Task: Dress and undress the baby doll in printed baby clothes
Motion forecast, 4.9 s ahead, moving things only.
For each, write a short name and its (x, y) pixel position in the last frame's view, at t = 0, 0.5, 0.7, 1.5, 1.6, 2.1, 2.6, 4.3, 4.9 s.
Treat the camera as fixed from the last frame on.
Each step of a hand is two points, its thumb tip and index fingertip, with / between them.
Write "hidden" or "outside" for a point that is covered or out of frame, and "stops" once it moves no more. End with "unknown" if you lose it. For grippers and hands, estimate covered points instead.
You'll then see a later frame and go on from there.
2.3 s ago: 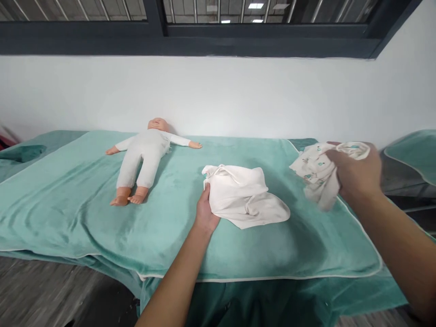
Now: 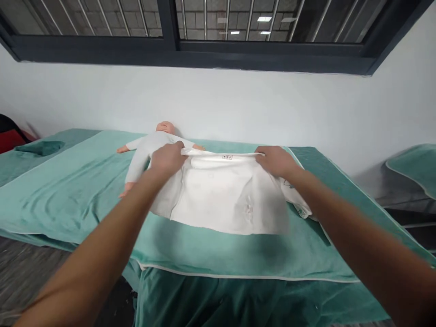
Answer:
baby doll with white cloth body: (149, 148) (149, 148) (149, 148) (149, 148) (149, 148) (149, 148) (149, 148) (154, 142) (161, 126)
printed baby shirt: (223, 193) (221, 201) (221, 195) (222, 186) (220, 185) stops
right hand: (260, 158)/(255, 157) (224, 177)/(231, 170) (225, 173)/(230, 162) (230, 167)/(230, 161) (224, 168)/(226, 162) (221, 177)/(229, 170) (226, 200)/(232, 188) unknown

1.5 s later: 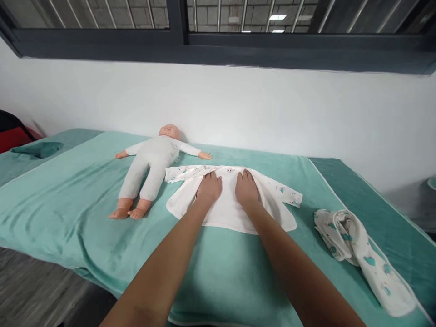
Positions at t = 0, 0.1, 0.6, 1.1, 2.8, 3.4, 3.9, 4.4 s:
baby doll with white cloth body: (157, 156) (157, 156) (157, 156) (157, 156) (160, 154) (166, 137) (229, 188) (227, 196)
left hand: (220, 176)/(213, 170) (220, 179)/(213, 171) (219, 196)/(214, 185) (213, 224)/(210, 206) (143, 150)/(155, 154) (140, 129)/(151, 134) (219, 185)/(220, 182) (207, 192)/(212, 188)
right hand: (240, 181)/(240, 172) (233, 182)/(235, 174) (230, 195)/(239, 184) (236, 227)/(242, 209) unknown

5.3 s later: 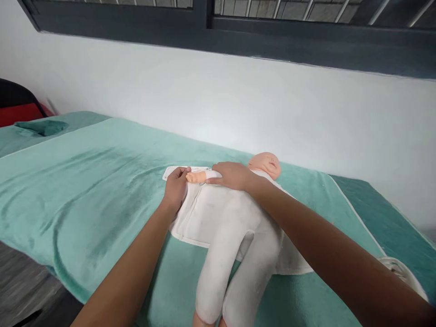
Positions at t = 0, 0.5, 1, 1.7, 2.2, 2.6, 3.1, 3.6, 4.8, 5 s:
baby doll with white cloth body: (245, 218) (240, 216) (246, 209) (242, 204) (239, 205) (247, 211) (237, 193) (236, 189) (229, 186) (231, 185)
printed baby shirt: (201, 213) (204, 219) (205, 214) (208, 203) (214, 209) (258, 227) (265, 238) (265, 230) (216, 185) (217, 182)
left hand: (191, 169)/(191, 174) (210, 177)/(209, 181) (204, 175)/(203, 179) (223, 158)/(221, 167) (245, 169)/(245, 174) (261, 174)/(261, 171) (280, 194)/(285, 192) (265, 187)/(272, 186) (265, 174)/(267, 174) (268, 178)/(273, 179)
right hand: (206, 180)/(215, 179) (209, 182)/(215, 181) (278, 182)/(276, 179) (268, 199)/(265, 184) (256, 198)/(252, 184) (306, 192)/(302, 190) (333, 196)/(323, 191) (292, 198)/(301, 209) (256, 216)/(263, 210) (252, 216)/(260, 212)

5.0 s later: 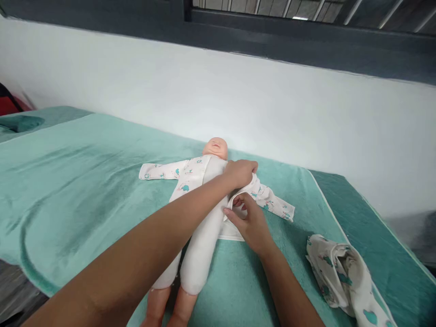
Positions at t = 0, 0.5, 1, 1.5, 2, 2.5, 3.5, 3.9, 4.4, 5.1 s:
baby doll with white cloth body: (206, 180) (203, 197) (203, 197) (203, 197) (203, 197) (207, 204) (206, 207) (206, 207) (209, 201) (217, 196)
printed baby shirt: (196, 177) (228, 182) (217, 189) (213, 190) (205, 191) (209, 191) (208, 193) (208, 195) (209, 191) (218, 187)
left hand: (246, 173)/(252, 173) (220, 159)/(229, 158) (219, 150)/(218, 150) (216, 165)/(217, 157) (170, 202)/(180, 198) (176, 223)/(185, 203) (174, 217)/(183, 204) (170, 206)/(177, 199) (189, 183)/(195, 180) (168, 170)/(171, 168)
right hand: (226, 208)/(234, 205) (228, 200)/(228, 204) (213, 215)/(217, 195) (211, 220)/(204, 219) (224, 237)/(231, 220) (227, 225)/(227, 217) (239, 235)/(241, 214) (246, 225)/(247, 211) (231, 187)/(227, 184) (279, 197)/(274, 191)

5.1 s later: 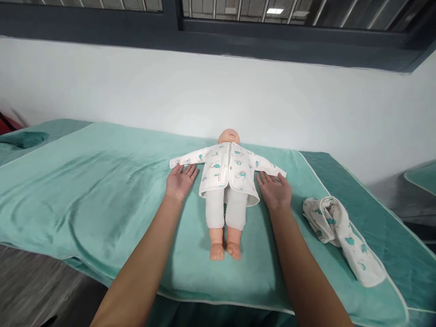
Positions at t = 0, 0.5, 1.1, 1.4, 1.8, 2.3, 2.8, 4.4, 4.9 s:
printed baby pants: (339, 232) (339, 232) (339, 218) (279, 221) (229, 226) (226, 237) (185, 262) (231, 233) (225, 216)
left hand: (182, 163)/(184, 162) (197, 176)/(197, 171) (206, 209)/(206, 213) (211, 221)/(211, 213) unknown
right hand: (278, 174)/(273, 169) (294, 225)/(306, 214) (314, 219)/(315, 217) (272, 203)/(277, 211) unknown

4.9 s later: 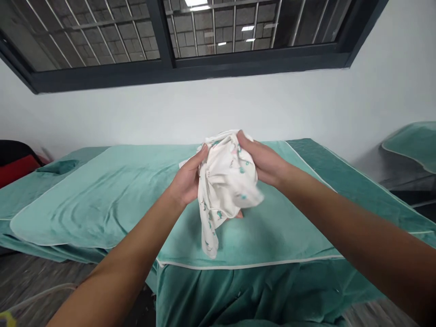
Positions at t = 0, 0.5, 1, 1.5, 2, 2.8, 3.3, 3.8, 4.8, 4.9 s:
printed baby pants: (225, 182) (219, 185) (226, 196) (227, 206) (233, 225) (227, 197) (225, 196) (218, 199) (221, 193) (221, 193)
left hand: (213, 149)/(226, 150) (221, 156)/(223, 153) (220, 164)/(224, 158) (230, 187)/(231, 186) (231, 201)/(233, 202) (228, 172)/(232, 170) (225, 174)/(222, 172) (219, 172)/(215, 171) (222, 170)/(222, 172) (223, 169)/(224, 172)

